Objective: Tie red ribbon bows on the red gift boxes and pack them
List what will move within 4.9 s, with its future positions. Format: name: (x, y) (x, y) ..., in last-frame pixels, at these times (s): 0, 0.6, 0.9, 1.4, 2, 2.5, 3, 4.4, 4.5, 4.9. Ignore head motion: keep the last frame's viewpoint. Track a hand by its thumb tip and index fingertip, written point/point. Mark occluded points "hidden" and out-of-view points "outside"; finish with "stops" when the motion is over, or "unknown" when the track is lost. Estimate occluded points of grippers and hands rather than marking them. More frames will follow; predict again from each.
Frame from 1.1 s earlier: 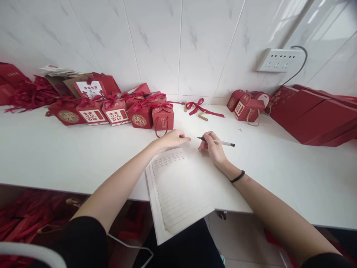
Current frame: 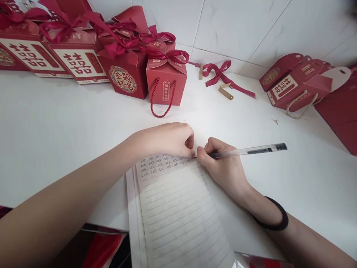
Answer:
clear pen with black grip: (243, 151) (247, 152) (243, 150) (243, 151) (241, 151) (241, 150) (263, 130) (245, 172) (244, 181) (276, 147)
red gift box with ribbon bow: hidden hidden hidden hidden hidden hidden hidden (172, 74) (213, 75) (272, 85)
left hand: (191, 156)/(188, 152) (190, 156)/(188, 152) (190, 157)/(188, 152) (190, 157)/(188, 153) (189, 158)/(188, 153) (190, 157)/(188, 152) (191, 138)/(189, 140) (175, 114)/(125, 69) (209, 126)/(167, 77) (214, 143)/(233, 104)
right hand: (200, 150)/(215, 159) (204, 149)/(217, 159) (202, 150)/(216, 159) (203, 151)/(217, 159) (200, 150)/(214, 160) (202, 151)/(215, 160) (227, 124)/(239, 136) (240, 140)/(228, 125) (231, 159)/(244, 124) (251, 133)/(296, 101)

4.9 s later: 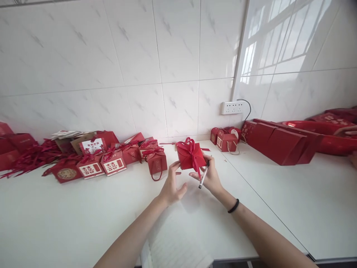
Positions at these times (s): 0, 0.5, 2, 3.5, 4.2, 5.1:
red gift box with ribbon bow: (190, 155) (184, 165) (175, 171) (176, 172) (184, 176) (188, 173)
left hand: (185, 184)/(182, 164) (181, 179)/(172, 158) (173, 167)/(168, 156) (173, 170)/(174, 170) (183, 177)/(183, 173) (180, 174)/(180, 179)
right hand: (190, 173)/(201, 157) (194, 171)/(195, 165) (188, 171)/(194, 176) unknown

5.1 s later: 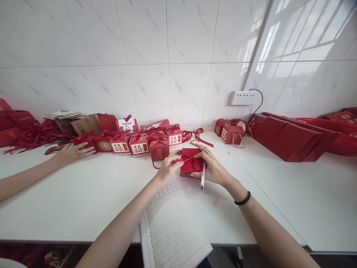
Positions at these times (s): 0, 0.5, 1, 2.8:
clear pen with black grip: (204, 170) (203, 172) (203, 172) (213, 165)
left hand: (183, 162)/(184, 167) (184, 165)/(182, 172) (176, 170)/(173, 177) (180, 157)/(179, 162)
right hand: (190, 176)/(194, 159) (190, 172)/(190, 160) (191, 172)/(191, 161) (201, 154)/(205, 160)

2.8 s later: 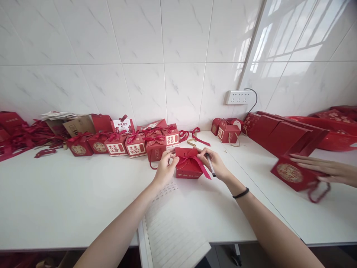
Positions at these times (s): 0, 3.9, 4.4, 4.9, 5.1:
clear pen with black grip: (210, 165) (183, 203) (181, 200) (183, 199) (206, 176)
red gift box with ribbon bow: (189, 163) outside hidden hidden hidden
left hand: (177, 157)/(176, 162) outside unknown
right hand: (198, 154)/(202, 159) (173, 204)/(169, 198) (171, 197)/(168, 194) (171, 192)/(170, 191) (190, 163)/(188, 164)

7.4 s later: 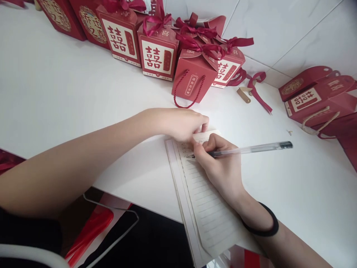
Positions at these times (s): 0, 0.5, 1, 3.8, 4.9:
left hand: (194, 145)/(202, 136) (186, 154)/(201, 135) (187, 156)/(201, 135) (187, 116)/(185, 115) (188, 120)/(188, 117)

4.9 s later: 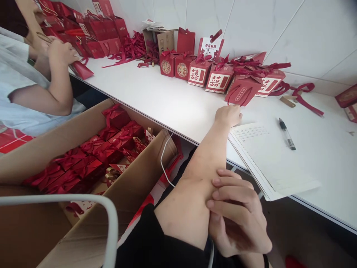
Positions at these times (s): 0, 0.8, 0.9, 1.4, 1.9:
right hand: (219, 201)/(210, 207) (212, 207)/(203, 213) (213, 201)/(205, 211) (208, 175)/(197, 181) (210, 181)/(209, 194)

